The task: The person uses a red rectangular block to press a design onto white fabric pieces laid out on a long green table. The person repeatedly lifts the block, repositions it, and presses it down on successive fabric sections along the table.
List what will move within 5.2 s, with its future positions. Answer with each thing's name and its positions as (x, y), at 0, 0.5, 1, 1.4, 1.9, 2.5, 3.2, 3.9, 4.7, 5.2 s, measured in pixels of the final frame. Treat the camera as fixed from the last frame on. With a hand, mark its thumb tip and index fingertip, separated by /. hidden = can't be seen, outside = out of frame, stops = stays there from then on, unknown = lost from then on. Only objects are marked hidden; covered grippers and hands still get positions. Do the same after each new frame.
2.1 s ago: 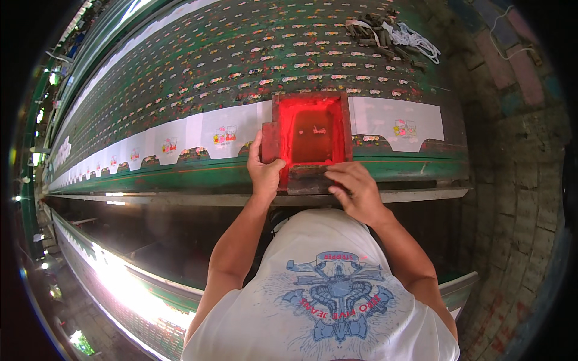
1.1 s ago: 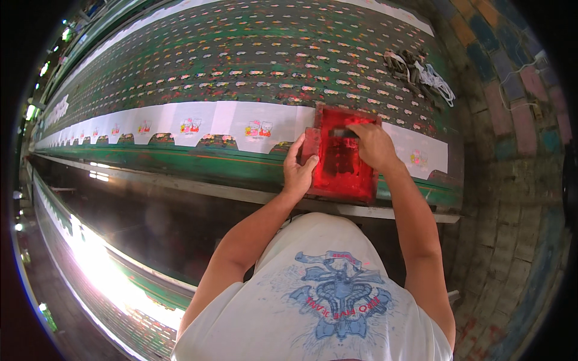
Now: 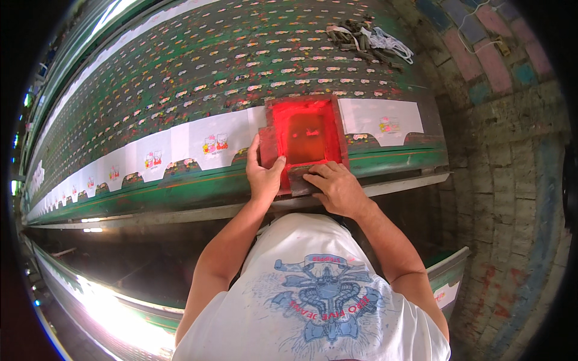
red screen-printing frame: (306, 142) (347, 133) (387, 136) (389, 136) (384, 136) (388, 137) (381, 136) (385, 136) (442, 129) (464, 125)
dark squeegee: (307, 180) (355, 175) (395, 169) (395, 169) (391, 160) (388, 118) (386, 143) (395, 169) (442, 162) (465, 155)
left hand: (280, 157)/(259, 135) (321, 154)/(298, 127) (363, 153)/(343, 127) (366, 151)/(343, 126) (366, 152)/(347, 125) (365, 145)/(346, 126) (359, 148)/(338, 131) (363, 147)/(344, 125) (431, 141)/(416, 121) (456, 136)/(444, 117)
right hand: (318, 194)/(308, 177) (377, 177)/(379, 161) (414, 175)/(415, 162) (416, 175)/(417, 163) (409, 166)/(400, 154) (405, 123)/(395, 111) (401, 148)/(391, 137) (406, 184)/(401, 169) (470, 145)/(462, 136) (479, 143)/(473, 131)

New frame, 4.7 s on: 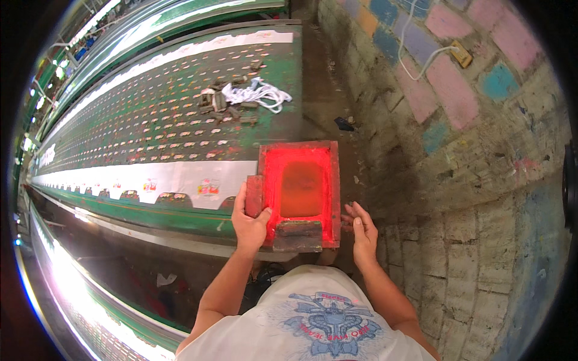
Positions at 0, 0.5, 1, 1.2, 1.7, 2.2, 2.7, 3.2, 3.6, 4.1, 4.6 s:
red screen-printing frame: (299, 193) (352, 186) (331, 135) (316, 111) (290, 83) (285, 59) (276, 45) (275, 32) (283, 20) (280, 18) (278, 16)
dark squeegee: (298, 236) (350, 230) (340, 177) (334, 149) (315, 108) (312, 75) (303, 57) (300, 41) (305, 25) (303, 24) (300, 23)
left hand: (267, 208)/(244, 183) (324, 202)/(298, 177) (308, 160)/(276, 142) (298, 138)/(267, 125) (284, 108)/(250, 104) (292, 79)/(263, 82) (283, 61)/(259, 67) (281, 42)/(259, 47) (290, 27)/(274, 29) (290, 24)/(272, 23) (286, 22)/(268, 22)
right hand: (356, 217)/(353, 203) (388, 213)/(386, 194) (370, 145)/(363, 131) (352, 109)/(344, 105) (317, 74)/(309, 73) (300, 47)/(291, 48) (291, 33)/(283, 35) (288, 23)/(280, 26) (293, 13)/(285, 16) (290, 13)/(282, 16) (287, 12)/(281, 14)

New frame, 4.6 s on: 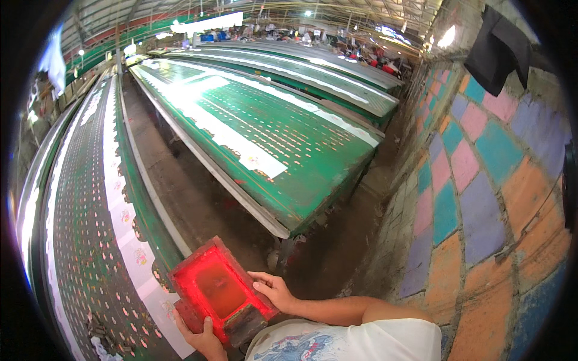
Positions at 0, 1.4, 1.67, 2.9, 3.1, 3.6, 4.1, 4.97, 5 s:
red screen-printing frame: (220, 289) (263, 243) (246, 253) (200, 280) (208, 261) (214, 242) (200, 264) (198, 272) (198, 271)
dark squeegee: (245, 325) (289, 274) (276, 282) (234, 296) (242, 280) (250, 260) (236, 275) (233, 280) (233, 280)
left hand: (209, 321)/(176, 307) (252, 278)/(219, 268) (240, 285)/(203, 279) (207, 312)/(176, 320) (213, 292)/(180, 300) (221, 277)/(189, 286) (213, 293)/(181, 308) (213, 301)/(187, 318) (212, 299)/(186, 317)
right hand: (253, 283)/(248, 273) (292, 232)/(282, 225) (276, 241)/(266, 234) (230, 260)/(218, 256) (240, 243)/(229, 239) (246, 226)/(234, 222) (311, 111)/(314, 101) (336, 73)/(343, 66) (338, 75)/(344, 68)

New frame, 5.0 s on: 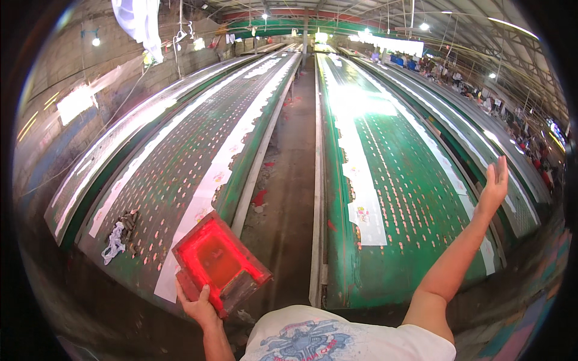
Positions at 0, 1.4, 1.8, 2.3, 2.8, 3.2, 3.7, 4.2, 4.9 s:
red screen-printing frame: (220, 262) (238, 255) (225, 256) (210, 252) (177, 261) (156, 300) (157, 313) (165, 313) (118, 253)
dark squeegee: (239, 292) (254, 283) (243, 284) (225, 281) (196, 287) (180, 315) (183, 324) (192, 324) (144, 266)
left hand: (207, 288)/(179, 277) (223, 277)/(195, 265) (210, 278)/(182, 267) (194, 274)/(166, 262) (167, 285)/(141, 278) (157, 322)/(137, 323) (161, 339)/(145, 348) (170, 336)/(156, 347) (116, 276)/(93, 285)
right hand: (493, 164)/(503, 156) (532, 235)/(531, 231) (523, 230)/(521, 228) (523, 243)/(520, 241) (290, 254)/(288, 247) (224, 286)/(215, 281) (198, 267)/(189, 266) (199, 270)/(188, 267) (148, 235)/(139, 229)

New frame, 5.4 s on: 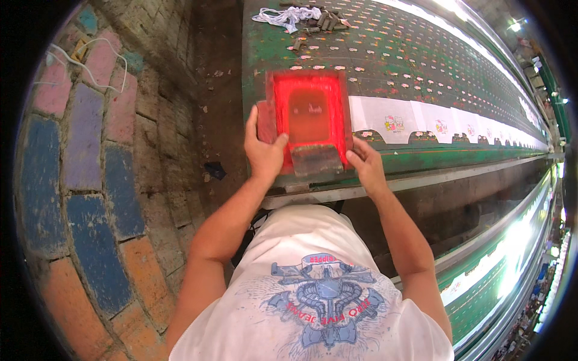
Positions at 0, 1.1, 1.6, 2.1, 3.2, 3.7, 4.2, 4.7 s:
red screen-printing frame: (308, 119) (318, 139) (321, 140) (321, 139) (393, 134) (387, 136) (390, 136) (393, 138)
dark squeegee: (316, 160) (320, 175) (319, 116) (321, 167) (397, 168) (401, 167) (398, 156) (393, 129)
left hand: (283, 135)/(256, 107) (296, 154)/(267, 129) (290, 150)/(271, 130) (293, 149)/(274, 129) (369, 152)/(348, 123) (370, 152)/(348, 124) (372, 151)/(350, 124) (370, 145)/(352, 125)
right hand: (347, 152)/(347, 136) (333, 186)/(322, 169) (335, 122)/(319, 112) (337, 177)/(318, 162) (421, 173)/(421, 158) (409, 179)/(406, 166) (411, 158)/(400, 152) (406, 137)/(393, 124)

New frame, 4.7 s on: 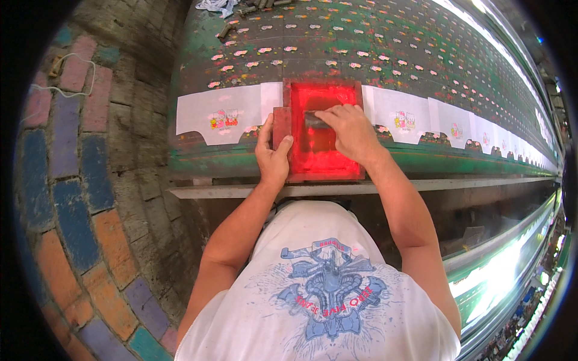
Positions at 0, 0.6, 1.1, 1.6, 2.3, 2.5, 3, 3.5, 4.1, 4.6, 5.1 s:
red screen-printing frame: (323, 130) (323, 126) (344, 123) (402, 131) (397, 130) (400, 132) (403, 134) (401, 133) (401, 132) (437, 134) (455, 139)
dark squeegee: (321, 119) (319, 168) (345, 168) (400, 167) (406, 167) (403, 162) (405, 109) (403, 153) (407, 169) (436, 171) (453, 169)
left hand: (289, 137)/(271, 115) (291, 141)/(269, 111) (315, 143)/(289, 107) (376, 146)/(356, 112) (375, 146)/(356, 112) (379, 146)/(359, 114) (379, 138)/(361, 115) (378, 141)/(360, 116) (380, 144)/(361, 113) (418, 149)/(406, 117) (436, 151)/(423, 121)
right hand: (340, 129)/(320, 113) (326, 186)/(318, 167) (372, 171)/(375, 155) (424, 172)/(427, 159) (412, 176)/(407, 162) (413, 169)/(406, 156) (418, 116)/(407, 104) (414, 161)/(404, 148) (414, 180)/(416, 164) (449, 174)/(451, 163) (469, 174)/(471, 165)

